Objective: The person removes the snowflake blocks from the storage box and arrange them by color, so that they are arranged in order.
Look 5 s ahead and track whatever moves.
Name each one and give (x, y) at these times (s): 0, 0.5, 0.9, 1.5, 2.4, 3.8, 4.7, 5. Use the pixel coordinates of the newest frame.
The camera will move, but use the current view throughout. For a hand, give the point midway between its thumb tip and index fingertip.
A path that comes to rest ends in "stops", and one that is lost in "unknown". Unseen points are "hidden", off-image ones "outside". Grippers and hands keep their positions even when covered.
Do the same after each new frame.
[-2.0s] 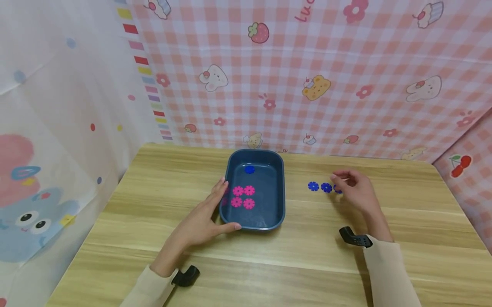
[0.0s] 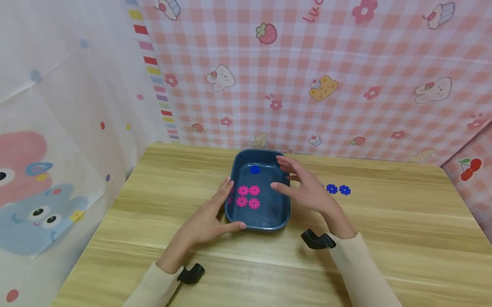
blue snowflake block: (255, 170) (255, 170) (255, 170) (255, 170) (251, 171) (245, 167) (246, 164) (250, 166)
right hand: (272, 170) (260, 163) (251, 165) (251, 165) (254, 172) (249, 166) (249, 164) (254, 164)

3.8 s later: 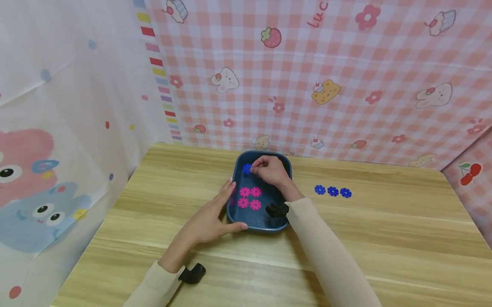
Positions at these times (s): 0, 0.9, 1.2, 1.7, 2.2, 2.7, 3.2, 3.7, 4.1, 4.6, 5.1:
blue snowflake block: (248, 169) (248, 166) (253, 167) (260, 173) (269, 178) (291, 181) (315, 181) (336, 180) (352, 183) (359, 193) (359, 195)
right hand: (250, 168) (251, 165) (256, 166) (263, 171) (272, 177) (294, 180) (315, 180) (335, 179) (351, 182) (357, 192) (358, 195)

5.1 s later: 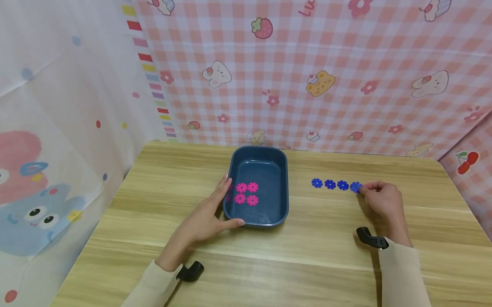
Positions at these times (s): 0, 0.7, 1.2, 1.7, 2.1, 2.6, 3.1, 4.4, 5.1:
right hand: (355, 187) (356, 188) (356, 183) (351, 172) (343, 169) (333, 168) (312, 174) (254, 185) (249, 194)

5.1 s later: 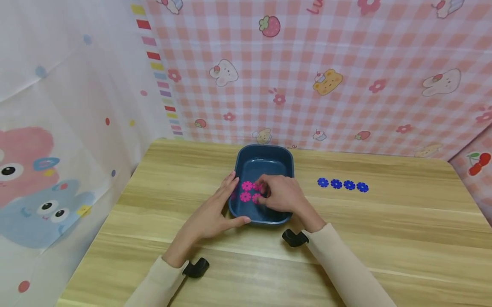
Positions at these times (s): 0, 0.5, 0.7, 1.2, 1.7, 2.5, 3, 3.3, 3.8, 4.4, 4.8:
pink snowflake block: (257, 199) (258, 199) (258, 199) (257, 197) (255, 190) (256, 188) (268, 189) (277, 187) (300, 187) (321, 185) (326, 196)
right hand: (254, 192) (258, 198) (258, 198) (258, 194) (257, 187) (258, 186) (269, 187) (279, 185) (299, 184) (320, 184) (327, 193)

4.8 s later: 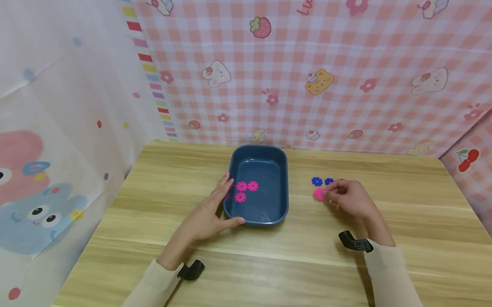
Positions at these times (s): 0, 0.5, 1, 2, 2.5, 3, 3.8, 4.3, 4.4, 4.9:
right hand: (321, 192) (320, 196) (318, 193) (320, 187) (312, 183) (305, 185) (289, 178) (270, 172) (265, 172) (250, 171)

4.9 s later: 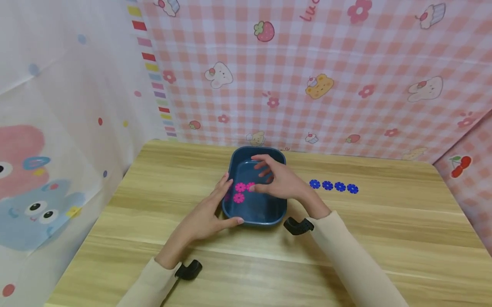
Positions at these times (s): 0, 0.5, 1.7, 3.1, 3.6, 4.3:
pink snowflake block: (251, 187) (251, 187) (250, 186) (258, 182) (267, 186) (296, 187)
right hand: (250, 172) (247, 176) (250, 186) (260, 180) (269, 184) (297, 186)

